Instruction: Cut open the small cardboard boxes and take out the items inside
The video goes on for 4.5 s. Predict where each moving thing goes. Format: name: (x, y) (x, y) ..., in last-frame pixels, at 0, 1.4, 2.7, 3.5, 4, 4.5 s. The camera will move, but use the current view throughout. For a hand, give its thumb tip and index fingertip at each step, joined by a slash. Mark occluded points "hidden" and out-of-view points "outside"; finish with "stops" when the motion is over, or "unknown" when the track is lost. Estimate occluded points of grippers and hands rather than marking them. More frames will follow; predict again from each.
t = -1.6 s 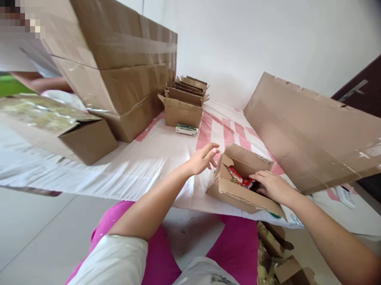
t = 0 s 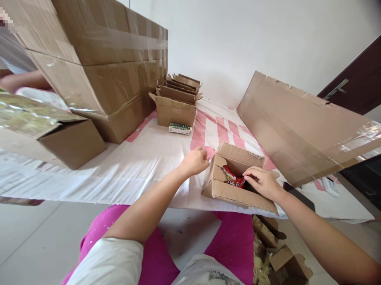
small cardboard box: (239, 180) (240, 179) (209, 144) (159, 124) (163, 120) (163, 120)
red snack packet: (233, 177) (233, 177) hidden (221, 192) (224, 191) (216, 148)
left hand: (205, 161)/(206, 162) (218, 157)/(218, 160) (188, 145)/(187, 144) (163, 136)/(164, 121) (210, 199)/(206, 189) (203, 155)/(203, 146)
right hand: (246, 175)/(244, 177) (286, 198)/(294, 200) unknown

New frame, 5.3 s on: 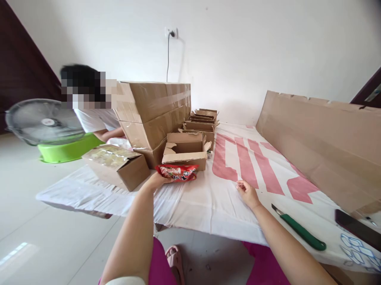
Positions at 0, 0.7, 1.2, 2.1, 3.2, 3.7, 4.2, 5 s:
red snack packet: (178, 172) (182, 165) (184, 161) (179, 159) stops
small cardboard box with yellowish tape: (117, 165) (117, 165) (117, 165) (113, 168) (218, 204) (230, 203) (231, 203) (225, 208)
green utility knife: (301, 230) (301, 230) (301, 230) (301, 230) (301, 230) (289, 216) (282, 188) (218, 189)
left hand: (176, 170)/(176, 169) (176, 170)/(168, 165) (190, 171)/(183, 164) (137, 167)/(124, 158) (205, 169)/(206, 167) (210, 191)/(204, 184) (212, 188)/(209, 183) (211, 195)/(214, 181)
right hand: (238, 186)/(237, 183) (237, 187)/(236, 185) (237, 186)/(236, 186) (238, 187)/(237, 186) (260, 202)/(258, 192) (293, 220)/(291, 215) (280, 189)/(276, 179) (228, 185)/(216, 180)

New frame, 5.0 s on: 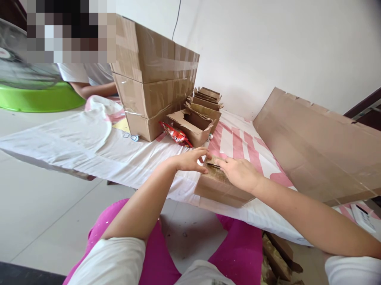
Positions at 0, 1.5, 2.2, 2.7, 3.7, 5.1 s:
small cardboard box with yellowish tape: (223, 184) (230, 182) (230, 182) (230, 182) (237, 184) (238, 184)
green utility knife: (218, 167) (265, 200) (272, 212) stops
left hand: (207, 173)/(212, 161) (210, 162)/(212, 157) (201, 178)/(202, 170) (203, 176)/(202, 168) (210, 181)/(208, 169) (230, 233)/(234, 239)
right hand: (225, 167)/(213, 160) (262, 201)/(259, 195) (248, 211)/(248, 204) (249, 210)/(248, 204) (250, 210)/(253, 199) (300, 216)/(301, 223)

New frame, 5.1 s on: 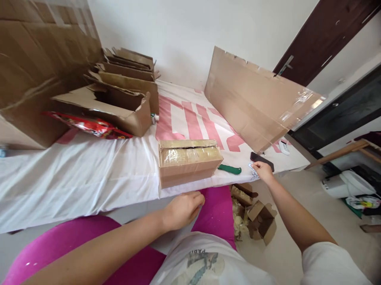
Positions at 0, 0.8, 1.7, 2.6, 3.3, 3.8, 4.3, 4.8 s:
left hand: (196, 206)/(200, 209) (157, 170)/(149, 161) (165, 168)/(167, 169) (167, 172)/(170, 171) (171, 172)/(169, 166) (170, 173)/(169, 167) stops
right hand: (250, 164)/(251, 169) (242, 153)/(241, 152) (216, 157)/(216, 142) (211, 171)/(213, 172) (199, 146)/(194, 149) (192, 150)/(189, 151) (191, 149)/(190, 151) (189, 146)/(191, 151)

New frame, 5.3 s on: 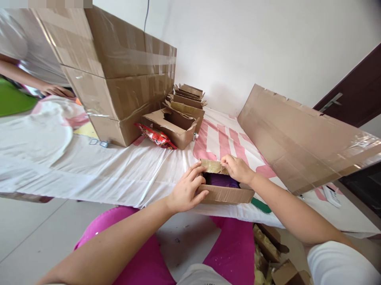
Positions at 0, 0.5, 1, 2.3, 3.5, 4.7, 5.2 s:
right hand: (223, 163)/(223, 165) (225, 167)/(224, 170) (228, 171)/(223, 175) (225, 167)/(225, 169) (234, 180)/(235, 183) (270, 192)/(273, 187) (271, 220)/(271, 217)

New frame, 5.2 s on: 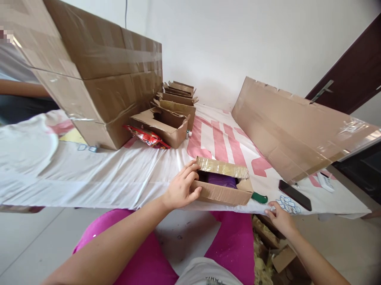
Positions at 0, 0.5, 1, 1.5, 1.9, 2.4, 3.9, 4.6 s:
small cardboard box with yellowish tape: (222, 183) (221, 184) (220, 184) (219, 183) (218, 185) (158, 167) (151, 147) (151, 147)
purple tissue pack: (221, 180) (221, 180) (221, 180) (217, 178) (212, 179) (242, 142) (212, 146) (142, 178)
left hand: (200, 188)/(199, 182) (200, 189)/(198, 183) (200, 192)/(196, 189) (200, 190)/(198, 184) (198, 192)/(199, 184) (129, 177)/(126, 177) (209, 148)/(203, 149) (132, 180)/(113, 175)
right hand: (267, 210)/(267, 206) (266, 212)/(271, 202) (270, 199)/(278, 195) (223, 184)/(216, 176) (218, 181)/(219, 184) (253, 147)/(251, 141) unknown

